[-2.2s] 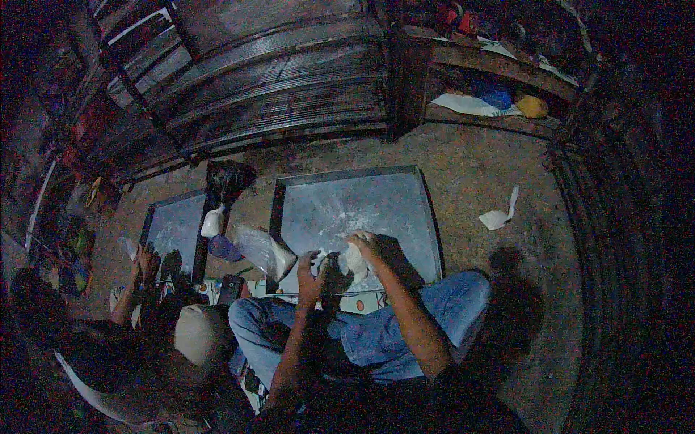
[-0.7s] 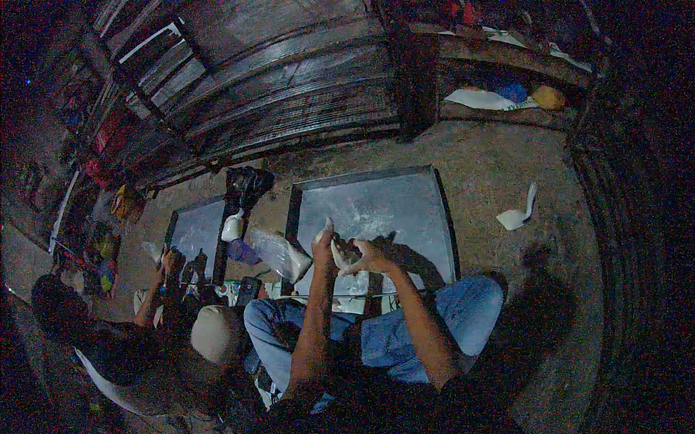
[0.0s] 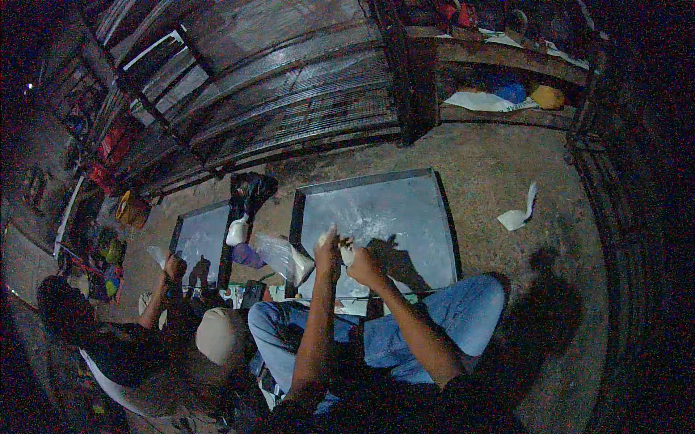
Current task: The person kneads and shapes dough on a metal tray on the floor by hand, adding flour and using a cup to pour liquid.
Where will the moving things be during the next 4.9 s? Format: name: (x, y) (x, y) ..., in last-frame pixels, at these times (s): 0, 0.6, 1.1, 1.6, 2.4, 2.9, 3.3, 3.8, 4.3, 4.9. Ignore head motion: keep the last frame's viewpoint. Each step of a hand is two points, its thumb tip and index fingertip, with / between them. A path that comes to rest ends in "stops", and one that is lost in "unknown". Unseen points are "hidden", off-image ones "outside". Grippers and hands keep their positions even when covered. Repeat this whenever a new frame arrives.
pale lump of dough: (345, 253) (340, 260) (338, 259) (340, 262) (331, 259) (339, 244) (336, 262) (354, 255) (361, 259) (373, 259)
left hand: (332, 226)/(335, 235) (329, 228)/(338, 238) (308, 229)/(322, 241) (326, 228)/(339, 231) (322, 226)/(326, 245) (304, 224)/(331, 219) (312, 222)/(318, 245) (302, 222)/(320, 214) (372, 283)/(369, 274) (380, 282)/(374, 270)
right hand: (348, 267)/(351, 249) (341, 285)/(344, 273) (339, 275)/(345, 258) (335, 282)/(336, 276) (337, 291)/(334, 269) (345, 263)/(349, 246) (335, 282)/(338, 255) (337, 268)/(343, 247) (350, 257)/(353, 245) (369, 233)/(367, 229)

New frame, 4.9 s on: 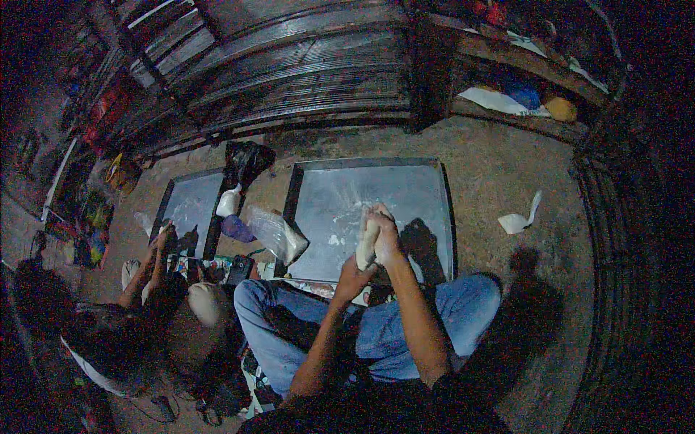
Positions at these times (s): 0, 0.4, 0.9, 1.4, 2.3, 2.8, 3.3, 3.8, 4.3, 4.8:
pale lump of dough: (367, 243) (355, 237) (370, 237) (365, 241) (356, 234) (341, 230) (312, 233) (329, 250) (317, 249) (355, 239)
left hand: (373, 267)/(367, 255) (365, 263)/(362, 259) (363, 266)/(360, 251) (346, 256)/(357, 271) (339, 260)/(354, 267) (350, 229)/(347, 226) (314, 214)/(315, 226) (305, 217)/(309, 232) (287, 223)/(305, 229) (332, 245)/(344, 241)
right hand: (366, 215)/(363, 212) (358, 237)/(347, 222) (366, 218)/(361, 220) (364, 220)/(361, 216) (349, 236)/(347, 231) (340, 250)/(348, 239) (328, 279)/(337, 254) (334, 264)/(337, 252) (337, 270)/(347, 255) (373, 231)/(362, 212)

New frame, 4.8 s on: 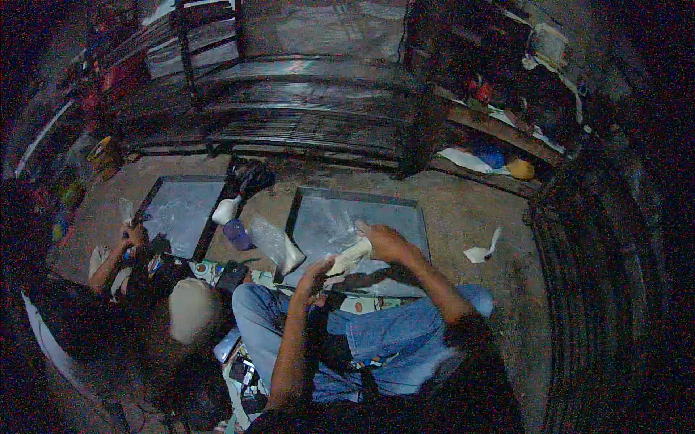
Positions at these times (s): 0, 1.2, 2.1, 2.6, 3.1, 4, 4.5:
pale lump of dough: (350, 257) (365, 272) (342, 263) (346, 259) (349, 262) (347, 270) (355, 272)
left hand: (328, 260)/(339, 258) (368, 289)/(361, 271) (348, 266)/(346, 261) (351, 271)/(350, 269) (358, 281)/(351, 264) (360, 279)/(357, 274) (365, 278)/(360, 269)
right hand: (367, 251)/(359, 232) (379, 259)/(383, 255) (334, 253)/(339, 248) (359, 249)/(359, 243) (367, 261)/(368, 251) (358, 272)/(350, 262) (360, 263)/(363, 258)

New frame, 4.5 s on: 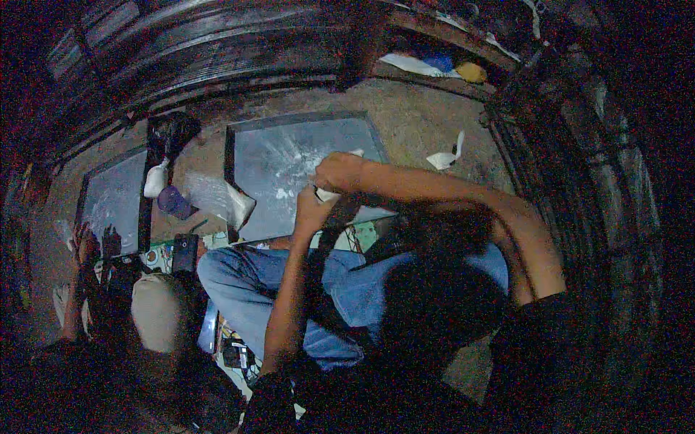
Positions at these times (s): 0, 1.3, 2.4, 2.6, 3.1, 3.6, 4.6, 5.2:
pale lump of dough: (325, 192) (326, 173) (317, 173) (316, 175) (325, 173) (308, 173) (283, 170) (298, 184)
left hand: (338, 195)/(329, 188) (339, 194)/(333, 195) (333, 184)/(319, 171) (328, 180)/(321, 179) (337, 185)/(323, 172) (321, 177)/(312, 174) (271, 145)/(280, 154) (248, 152)/(258, 176)
right hand: (328, 182)/(329, 176) (332, 157)/(326, 145) (323, 164)/(319, 150) (319, 160)/(317, 153) (337, 156)/(342, 151) (314, 163)/(290, 149) (319, 198)/(302, 177) (322, 194)/(323, 182)

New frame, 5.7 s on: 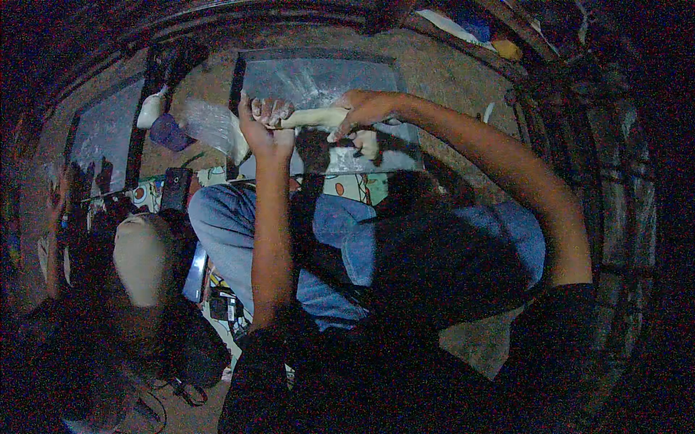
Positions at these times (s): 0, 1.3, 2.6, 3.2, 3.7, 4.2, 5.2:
pale lump of dough: (320, 117) (342, 117) (346, 109) (356, 119) (351, 126) (333, 108) (312, 96)
left hand: (243, 92)/(255, 112) (356, 128)/(339, 106) (354, 136)/(341, 136) (351, 148)/(334, 146) (338, 145)/(327, 133) (348, 124)/(337, 123) (297, 92)/(298, 103)
right hand: (339, 146)/(340, 134) (349, 104)/(342, 96) (364, 82)/(367, 81) (378, 85)/(384, 84) (371, 96)/(370, 91) (354, 85)/(355, 80) (333, 127)/(321, 101)

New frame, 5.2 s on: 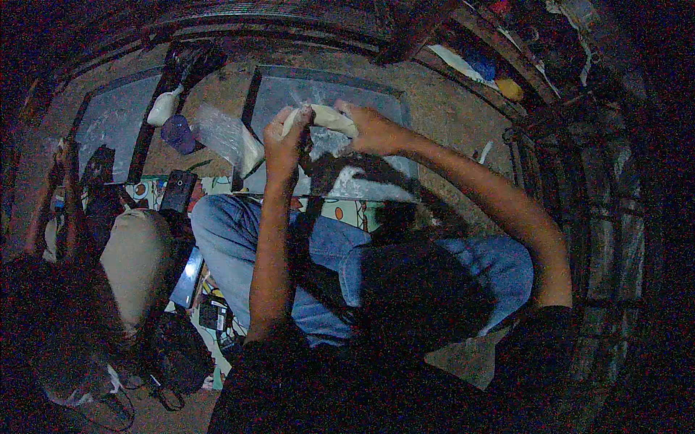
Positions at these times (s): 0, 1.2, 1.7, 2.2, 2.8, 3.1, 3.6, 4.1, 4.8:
pale lump of dough: (324, 117) (316, 118) (328, 123) (336, 156) (342, 141) (344, 149) (363, 157) (334, 153) (363, 158)
left hand: (311, 112)/(310, 123) (302, 117)/(322, 109) (304, 120)/(322, 108) (314, 142)/(318, 142) (353, 167)/(344, 142) (354, 167)/(350, 158) (373, 169)/(364, 157) (346, 162)/(339, 159) (364, 168)/(356, 147)
right hand: (340, 149)/(332, 123) (343, 136)/(333, 116) (337, 165)/(320, 124) (353, 177)/(341, 148) (345, 151)/(337, 125) (335, 143)/(337, 128) (354, 136)/(367, 125) (347, 154)/(324, 129) (378, 149)/(367, 137)

